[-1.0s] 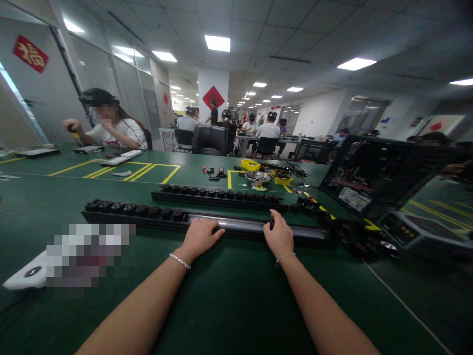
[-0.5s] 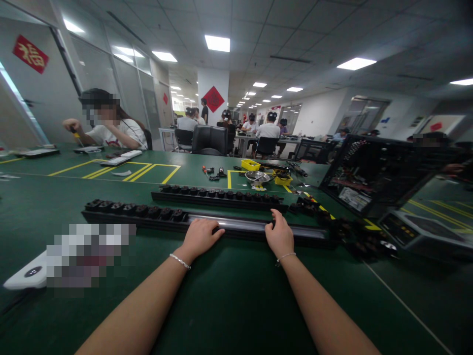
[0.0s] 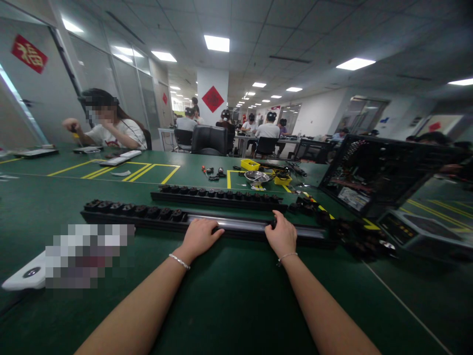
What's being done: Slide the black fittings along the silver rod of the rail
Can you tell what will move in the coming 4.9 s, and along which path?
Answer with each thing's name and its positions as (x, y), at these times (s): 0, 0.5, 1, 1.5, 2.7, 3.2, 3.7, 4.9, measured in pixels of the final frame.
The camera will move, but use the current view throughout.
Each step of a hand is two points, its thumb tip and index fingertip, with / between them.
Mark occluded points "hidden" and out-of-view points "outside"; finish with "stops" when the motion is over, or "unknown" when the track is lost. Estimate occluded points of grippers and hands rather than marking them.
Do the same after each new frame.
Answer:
black socket fitting: (275, 223) (278, 223) (280, 223) (282, 223) (288, 223) (291, 223) (293, 224) (296, 225)
right hand: (271, 226)/(274, 212) (275, 226)/(278, 212) (276, 226)/(279, 212) (278, 226)/(281, 213) (285, 227)/(288, 213) (289, 228)/(289, 214) (290, 227)/(292, 214) (291, 227)/(293, 217)

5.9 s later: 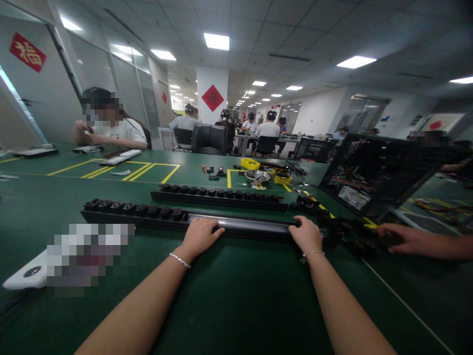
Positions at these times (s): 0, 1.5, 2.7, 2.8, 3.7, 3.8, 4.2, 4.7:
black socket fitting: (299, 224) (306, 225) (314, 226) (313, 226) (317, 226) stops
right hand: (294, 226)/(294, 219) (300, 227)/(302, 219) (306, 227)/(309, 221) (307, 228)/(310, 221) (310, 228)/(313, 221) stops

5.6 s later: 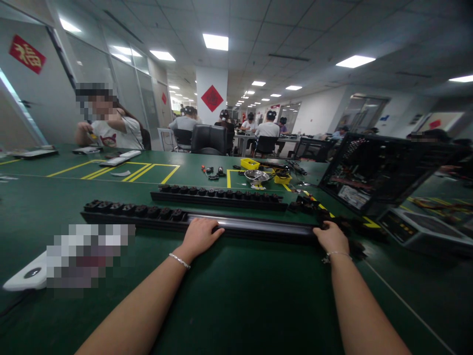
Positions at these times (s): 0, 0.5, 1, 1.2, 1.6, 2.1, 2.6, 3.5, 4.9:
black socket fitting: (324, 227) (327, 227) (329, 227) (330, 227) (332, 227) (335, 228) (337, 229) hidden hidden
left hand: (223, 229)/(216, 231) (223, 229)/(216, 232) (223, 229)/(216, 231) (224, 229)/(217, 231) (223, 229)/(217, 231) (223, 229)/(217, 231) (223, 229)/(217, 231) (221, 226)/(218, 226) (193, 215)/(189, 206)
right hand: (315, 228)/(323, 223) (317, 228)/(328, 223) (319, 228)/(330, 222) (321, 227)/(333, 223) (324, 228)/(336, 223) (329, 229)/(338, 223) (332, 230)/(339, 224) (336, 236)/(340, 235) (257, 230)/(259, 229)

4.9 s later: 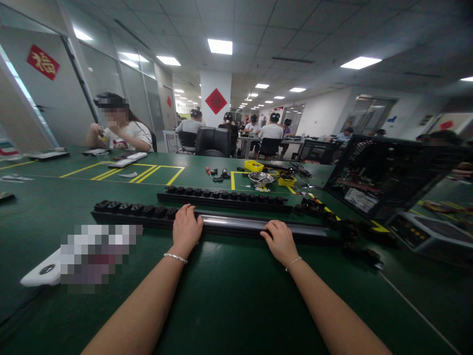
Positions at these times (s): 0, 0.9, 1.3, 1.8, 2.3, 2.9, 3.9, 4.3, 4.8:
black socket fitting: hidden (189, 214) (192, 213) (191, 214) (191, 214) (193, 214) (196, 214) stops
left hand: (198, 217)/(195, 207) (195, 216)/(188, 205) (196, 215)/(192, 205) (196, 216)/(185, 210) (196, 217)/(185, 211) (198, 216)/(189, 216) (200, 216)/(192, 216) stops

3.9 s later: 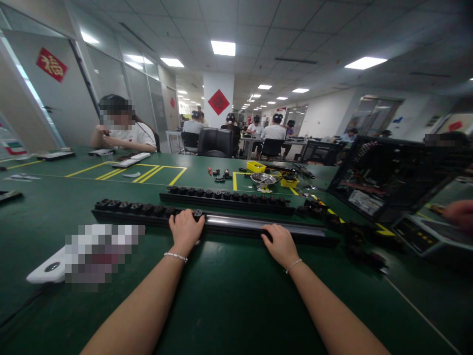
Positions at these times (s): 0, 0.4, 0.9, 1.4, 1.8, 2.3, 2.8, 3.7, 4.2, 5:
black socket fitting: (198, 214) (199, 214) (200, 214) (202, 214) (203, 214) (204, 214) (204, 215) (206, 215) stops
left hand: (202, 217)/(194, 216) (204, 216)/(196, 216) (204, 216)/(197, 216) (206, 216)/(199, 216) (207, 217)/(200, 217) (207, 216)/(201, 216) (208, 216)/(201, 217) (210, 217)/(203, 217) stops

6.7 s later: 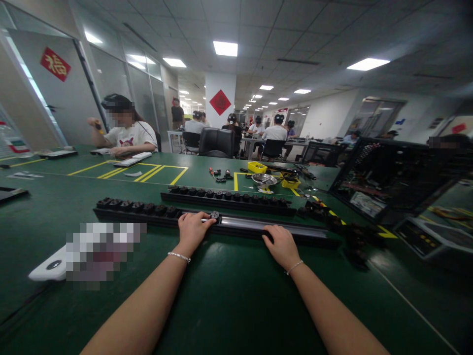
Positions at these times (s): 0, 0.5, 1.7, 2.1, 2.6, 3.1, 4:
black socket fitting: (215, 216) (217, 216) (220, 218) (220, 218) (222, 218) stops

